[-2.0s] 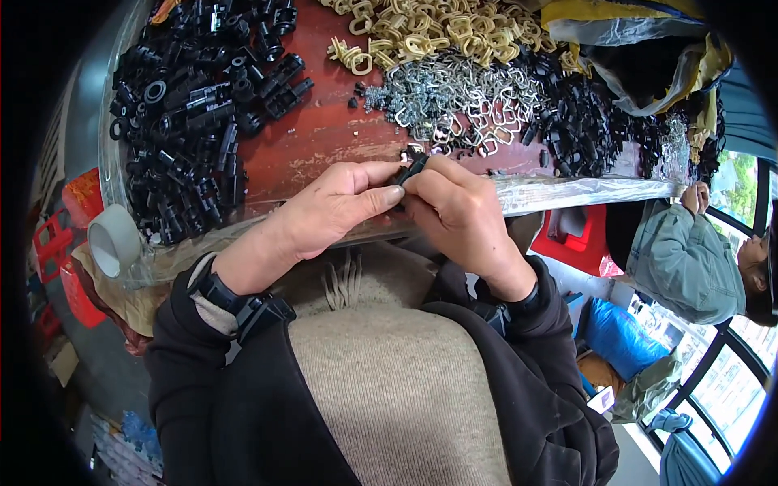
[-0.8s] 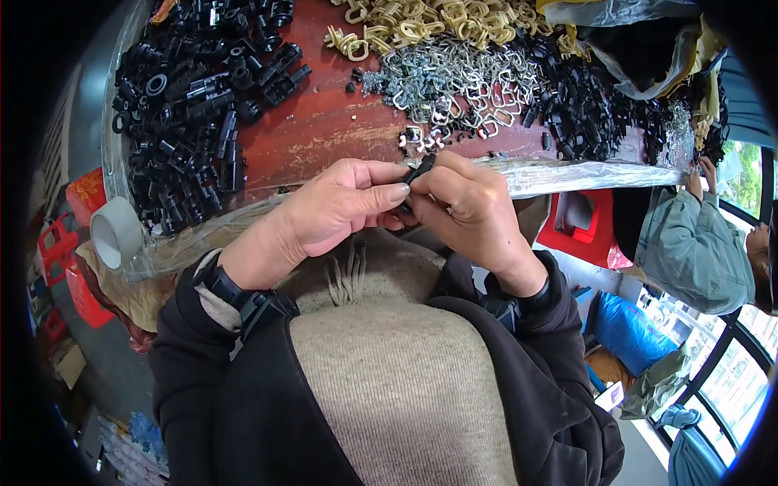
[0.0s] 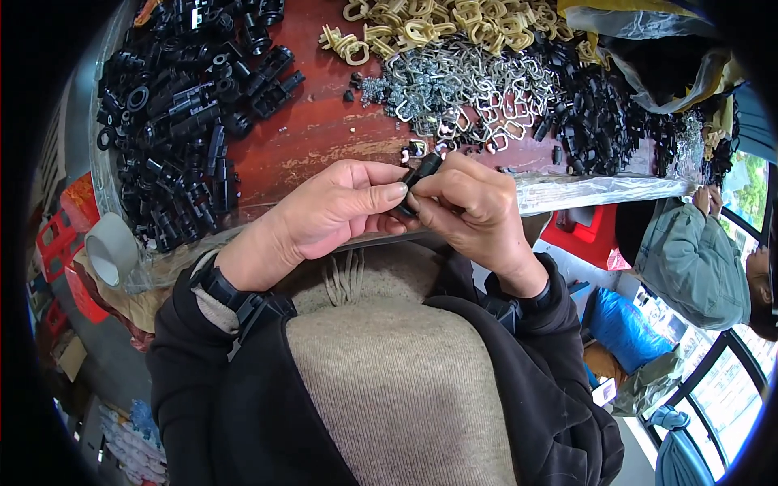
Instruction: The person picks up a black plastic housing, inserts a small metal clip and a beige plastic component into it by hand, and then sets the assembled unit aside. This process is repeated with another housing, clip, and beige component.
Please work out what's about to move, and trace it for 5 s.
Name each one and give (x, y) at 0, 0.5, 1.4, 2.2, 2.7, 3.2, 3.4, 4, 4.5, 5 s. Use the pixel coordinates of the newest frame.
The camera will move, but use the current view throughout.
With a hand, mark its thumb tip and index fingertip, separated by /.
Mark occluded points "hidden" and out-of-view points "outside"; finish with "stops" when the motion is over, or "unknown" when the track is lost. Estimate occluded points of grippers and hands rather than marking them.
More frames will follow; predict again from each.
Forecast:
black plastic housing: (421, 176) (417, 196) (416, 187) (395, 133) (344, 144) (338, 155) (353, 176) (380, 176) (407, 171) (401, 195)
small metal spring: hidden hidden hidden hidden hidden (398, 160) (394, 174) (414, 172) (411, 183) hidden
left hand: (397, 183)/(422, 184) (394, 199)/(420, 195) (394, 190)/(420, 190) (376, 138)/(395, 114) (326, 158)/(348, 143) (373, 180)/(374, 161) (384, 187)/(380, 177) (405, 174)/(401, 168) (380, 175)/(411, 159) (385, 212)/(408, 195)
right hand: (415, 199)/(422, 191) (416, 240)/(410, 217) (411, 236)/(407, 212) (455, 161)/(459, 143) (443, 153)/(440, 146) (411, 152)/(407, 159) (402, 164)/(390, 169) (427, 168)/(421, 165) (419, 185)/(428, 179) (408, 216)/(407, 212)

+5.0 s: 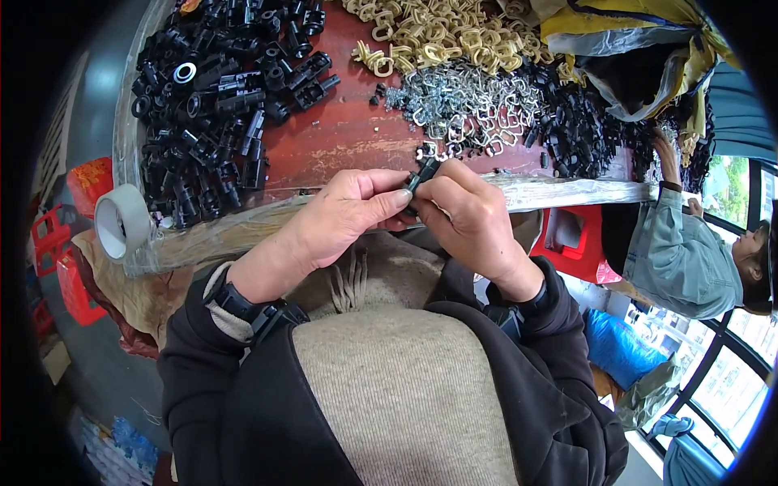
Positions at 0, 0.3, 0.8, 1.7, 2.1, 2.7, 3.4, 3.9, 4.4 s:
black plastic housing: (419, 180) (424, 160) (429, 160) (423, 136) (426, 141) (419, 124) (413, 141) (428, 142) (428, 157)
silver metal clip: hidden hidden hidden hidden (477, 131) (440, 130) (439, 159) (428, 150) hidden
left hand: (407, 191)/(424, 184) (411, 173)/(429, 173) (411, 159)/(426, 157) (404, 138)/(413, 133) (407, 146)/(416, 135) (403, 135)/(417, 120) (392, 152)/(411, 138) (405, 148)/(421, 143) (414, 170)/(427, 164)
right hand: (424, 200)/(425, 193) (431, 183)/(436, 177) (500, 110)/(504, 107) (486, 112)/(491, 110) (489, 129)/(484, 131) (450, 135)/(447, 139) (448, 158)/(447, 164) (438, 156)/(446, 149) (433, 178)/(447, 176)

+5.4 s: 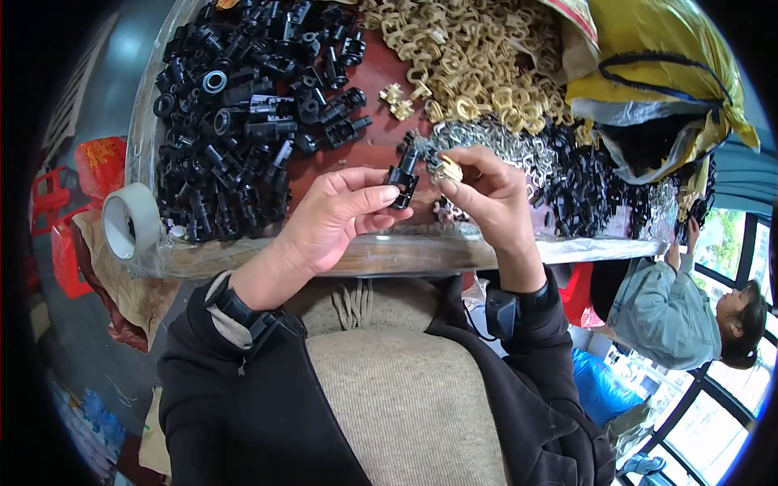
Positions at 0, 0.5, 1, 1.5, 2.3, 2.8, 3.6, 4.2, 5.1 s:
black plastic housing: (404, 177) (440, 250) (429, 244) (444, 218) (443, 205) (437, 213) (473, 216) (448, 229) (466, 210)
beige plastic component: (446, 171) (461, 246) (422, 249) (437, 229) (439, 216) (434, 212) (470, 215) hidden hidden
small black plastic cap: hidden hidden hidden hidden (467, 221) (446, 208) (479, 219) hidden hidden
left hand: (384, 190)/(397, 176) (439, 228)/(444, 239) (409, 245)/(419, 247) (429, 225)/(433, 222) (430, 221)/(435, 208) (430, 223)/(434, 212) (460, 222)/(465, 216) (445, 223)/(454, 225) (464, 208)/(466, 214)
right hand: (438, 193)/(440, 162) (461, 262)/(463, 225) (451, 263)/(446, 228) (537, 204)/(544, 196) (482, 217)/(474, 212) (445, 216)/(452, 192) (492, 211)/(486, 204) (459, 224)/(463, 213) (463, 236)/(478, 227)

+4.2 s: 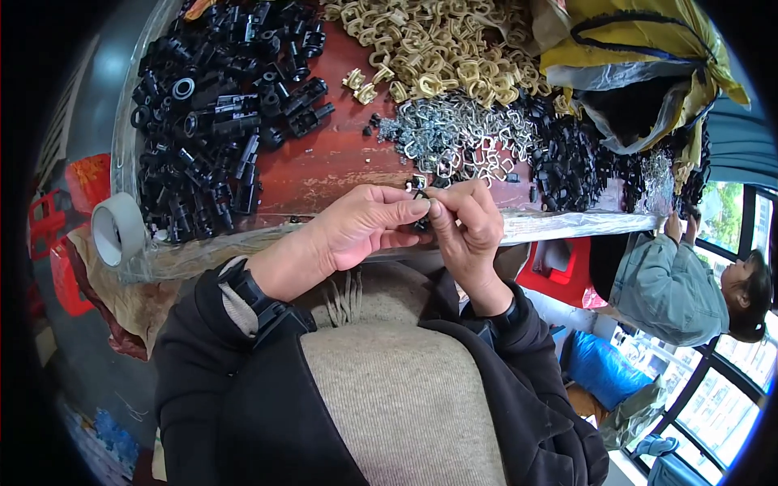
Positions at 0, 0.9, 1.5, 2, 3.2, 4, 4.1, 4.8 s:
black plastic housing: (421, 209) (439, 189) (430, 52) (501, 63) (462, 71) (495, 131) (492, 130) (452, 150)
beige plastic component: hidden hidden (424, 63) (495, 75) hidden (485, 123) (482, 123) (444, 143)
left hand: (416, 203)/(427, 205) (436, 186)/(440, 193) (440, 76)/(433, 62) (508, 98)/(498, 73) (467, 94)/(464, 78) (490, 130)/(494, 114) (485, 131)/(490, 116) (446, 151)/(454, 139)
right hand: (431, 202)/(434, 191) (440, 216)/(453, 205) (445, 86)/(453, 109) (506, 107)/(503, 140) (443, 215)/(445, 219) (584, 84)/(581, 82) (586, 82)/(582, 80) (557, 196)/(548, 168)

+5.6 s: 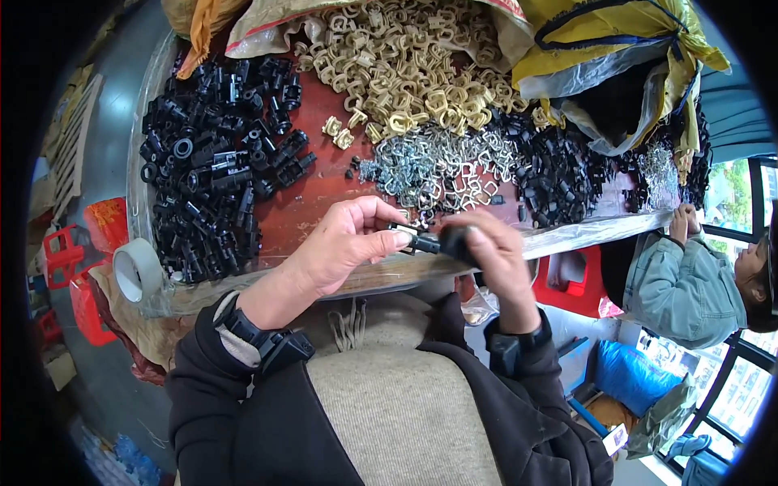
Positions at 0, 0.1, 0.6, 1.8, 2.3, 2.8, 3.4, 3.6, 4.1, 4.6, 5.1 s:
black plastic housing: (416, 239) (406, 241) (398, 220) hidden hidden hidden hidden hidden hidden hidden hidden
black plastic housing: (295, 168) (295, 168) (295, 168) (312, 167) (287, 212) (331, 218) (400, 199) (393, 204) (356, 205) (378, 202) (389, 192)
black cylindrical sleeve: (457, 243) (431, 250) (413, 230) hidden hidden hidden hidden hidden hidden hidden hidden
small metal spring: hidden hidden hidden hidden hidden hidden (426, 202) (419, 209) (394, 220) (409, 208) (428, 210)
left hand: (403, 239)/(406, 223) (405, 238)/(406, 222) (403, 226)/(405, 213) (305, 179)/(305, 162) (295, 200)/(303, 196) (361, 234)/(352, 231) (418, 207)/(419, 196) (413, 209)/(412, 202) (390, 216)/(391, 216) (405, 207)/(401, 202) (408, 198)/(415, 202)
right hand: (469, 230)/(451, 226) (453, 225)/(435, 221) (423, 218)/(417, 199) (531, 237)/(537, 227) (418, 208)/(418, 200) (422, 203)/(421, 199) (431, 205)/(434, 208) (422, 211)/(423, 214) (399, 219)/(406, 216) (415, 208)/(410, 210) (429, 215)/(435, 216)

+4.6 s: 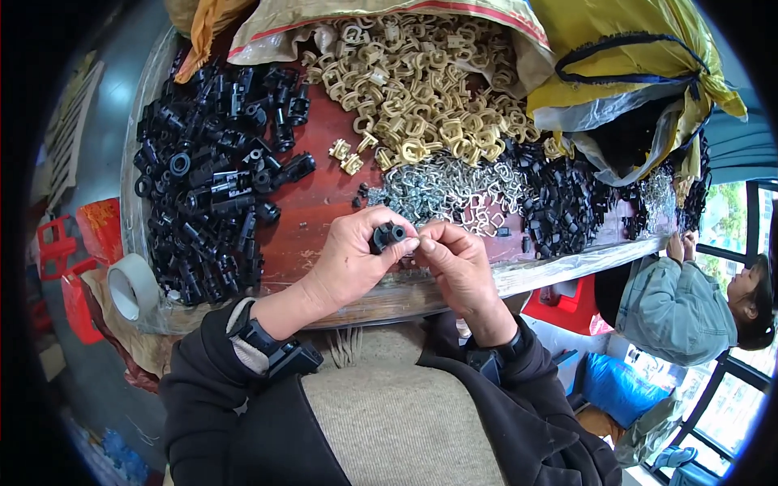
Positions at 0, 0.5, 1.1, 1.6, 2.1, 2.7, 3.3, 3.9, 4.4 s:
black plastic housing: (388, 237) (399, 226) (372, 252) (388, 270) (417, 241) (403, 240) (373, 233) (424, 247) (399, 246)
small metal spring: (417, 241) (436, 243) (377, 261) hidden hidden hidden hidden hidden hidden
silver metal clip: hidden hidden hidden hidden hidden (479, 227) (424, 238) (433, 256) (420, 254)
left hand: (414, 241)/(410, 235) (418, 232)/(423, 234) (362, 241)/(387, 249) (389, 281)/(405, 282) (402, 252)/(416, 246) (383, 248)/(401, 235) (360, 239)/(383, 232) (403, 249)/(423, 248) (383, 253)/(401, 244)
right hand: (423, 241)/(418, 242) (437, 248)/(443, 249) (388, 262)/(388, 257) (402, 288)/(400, 285) (487, 193)/(493, 187) (483, 210)/(478, 222) (425, 239)/(429, 244) (440, 262)/(441, 253) (425, 254)/(427, 258)

